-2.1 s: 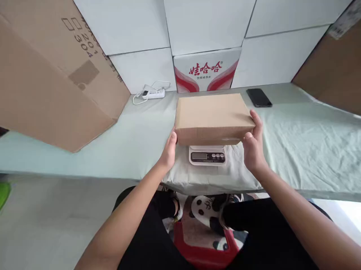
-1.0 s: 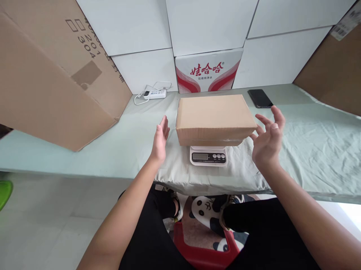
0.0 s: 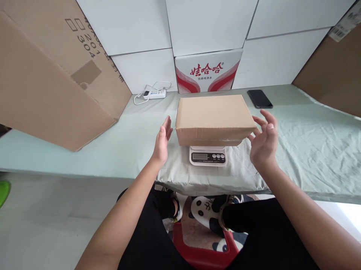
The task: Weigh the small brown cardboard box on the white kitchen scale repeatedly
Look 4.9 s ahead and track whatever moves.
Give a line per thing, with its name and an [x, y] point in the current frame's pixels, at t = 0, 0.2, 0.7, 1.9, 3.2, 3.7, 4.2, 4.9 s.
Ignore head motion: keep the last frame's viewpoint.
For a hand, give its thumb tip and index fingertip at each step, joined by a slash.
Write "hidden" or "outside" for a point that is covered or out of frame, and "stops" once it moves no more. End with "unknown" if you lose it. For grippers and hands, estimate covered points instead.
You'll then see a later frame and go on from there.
small brown cardboard box: [214, 120] [214, 120] [214, 120] [214, 120] [211, 92] [208, 104] [208, 104] [211, 103]
right hand: [267, 122]/[260, 112] [267, 123]/[259, 112] [266, 123]/[257, 113] [265, 122]/[252, 116] [244, 99]/[246, 79] [234, 102]/[232, 92] unknown

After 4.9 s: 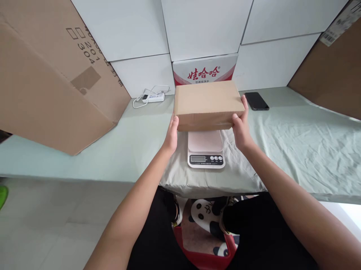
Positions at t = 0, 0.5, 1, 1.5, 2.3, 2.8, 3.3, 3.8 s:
small brown cardboard box: [208, 106] [213, 122] stops
left hand: [175, 113]/[185, 111] [176, 134]/[187, 131] [175, 134]/[186, 130] [174, 133]/[185, 128] [168, 127]/[174, 127] [166, 126]/[172, 129] [165, 126]/[170, 132] [168, 126]/[172, 132]
right hand: [233, 113]/[241, 93] [241, 134]/[249, 113] [239, 134]/[247, 114] [242, 134]/[250, 114] [257, 127]/[252, 113] [257, 126]/[250, 114] stops

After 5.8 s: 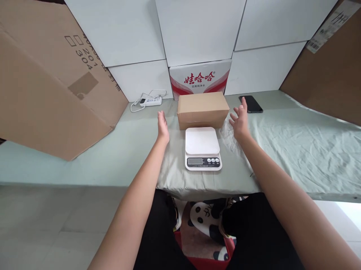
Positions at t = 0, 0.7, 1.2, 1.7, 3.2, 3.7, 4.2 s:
small brown cardboard box: [202, 110] [205, 110] [207, 124] stops
left hand: [157, 112]/[162, 110] [166, 120]/[180, 112] [168, 136]/[180, 127] [151, 134]/[158, 121] [164, 135]/[179, 128] stops
right hand: [239, 104]/[240, 98] [235, 122]/[238, 97] [237, 136]/[238, 117] [250, 134]/[255, 112] [244, 133]/[239, 117] unknown

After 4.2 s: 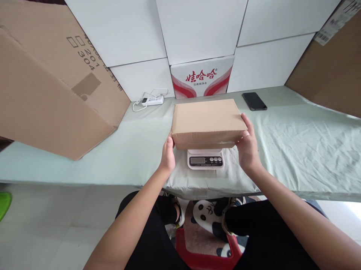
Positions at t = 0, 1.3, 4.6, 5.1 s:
small brown cardboard box: [208, 124] [202, 109] [206, 109] [208, 116]
left hand: [167, 136]/[182, 127] [174, 110]/[186, 110] [176, 112]/[185, 108] [165, 127]/[180, 117]
right hand: [242, 134]/[240, 114] [224, 108]/[222, 97] [227, 110]/[231, 98] [238, 131]/[245, 105]

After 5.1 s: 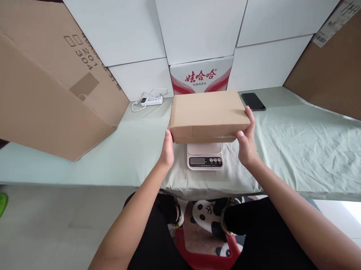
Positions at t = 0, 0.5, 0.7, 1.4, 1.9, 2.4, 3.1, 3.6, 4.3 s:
small brown cardboard box: [208, 117] [210, 127] [210, 126] [209, 108] [204, 109] [204, 109] [213, 118] [208, 125] [207, 123]
left hand: [166, 129]/[180, 118] [169, 137]/[182, 127] [165, 137]/[176, 124] [168, 118]/[180, 108] [174, 112]/[181, 108] [174, 112]/[185, 110] [169, 134]/[183, 122] [171, 136]/[182, 126] [169, 131]/[181, 122]
right hand: [238, 133]/[245, 107] [238, 140]/[241, 118] [240, 140]/[243, 117] [242, 112]/[240, 95] [228, 109]/[228, 97] [226, 110]/[228, 97] [245, 134]/[251, 110] [241, 135]/[241, 116] [241, 127]/[241, 110]

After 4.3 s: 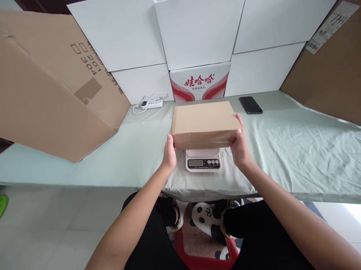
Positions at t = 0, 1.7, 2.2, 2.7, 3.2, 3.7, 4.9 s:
small brown cardboard box: [205, 125] hidden [202, 111] [202, 111] [202, 111] [201, 111] [207, 127]

